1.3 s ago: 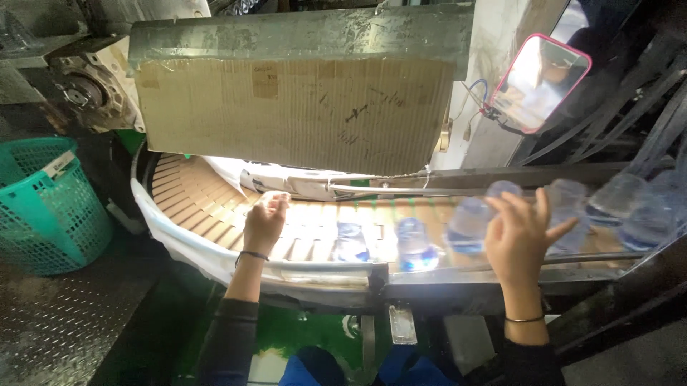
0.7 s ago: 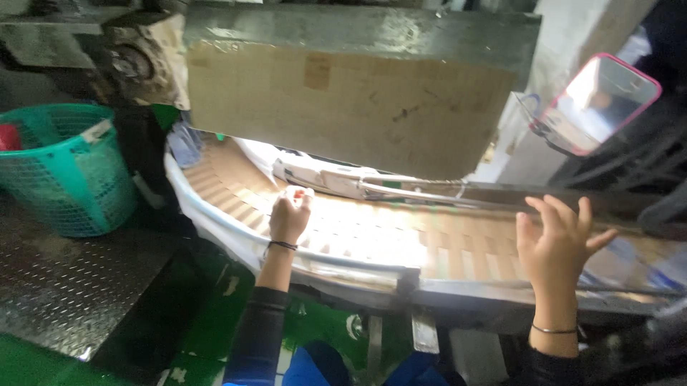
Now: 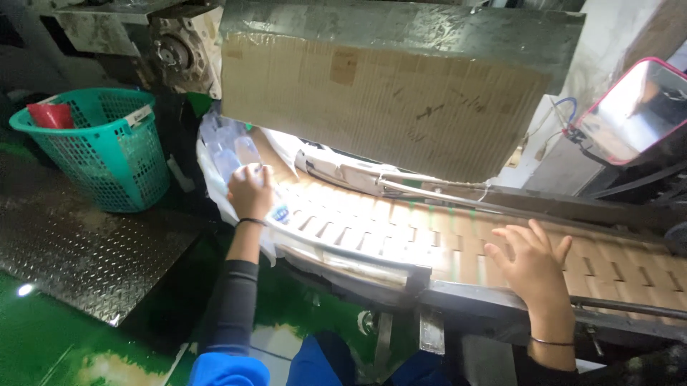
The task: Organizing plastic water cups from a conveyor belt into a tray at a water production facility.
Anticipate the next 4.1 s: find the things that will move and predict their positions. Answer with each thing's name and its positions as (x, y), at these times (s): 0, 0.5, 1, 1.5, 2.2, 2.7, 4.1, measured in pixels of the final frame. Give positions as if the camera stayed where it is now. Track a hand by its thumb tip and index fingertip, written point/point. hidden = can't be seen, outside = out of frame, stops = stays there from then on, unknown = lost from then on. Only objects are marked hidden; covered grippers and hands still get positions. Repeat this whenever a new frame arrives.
clear plastic water cup with blue lid: hidden hidden hidden (534, 284) (619, 348) (442, 331) hidden
left hand: (268, 169)/(257, 169) (286, 156)/(283, 150) (260, 165)/(254, 164) (258, 170)/(249, 169) (265, 170)/(258, 169) (266, 172)/(259, 170) (256, 177)/(251, 174)
right hand: (487, 248)/(493, 235) (494, 236)/(506, 227) (530, 241)/(577, 233) (522, 308)/(549, 268) (604, 367)/(628, 340) (461, 319)/(427, 308) (374, 263)/(376, 232)

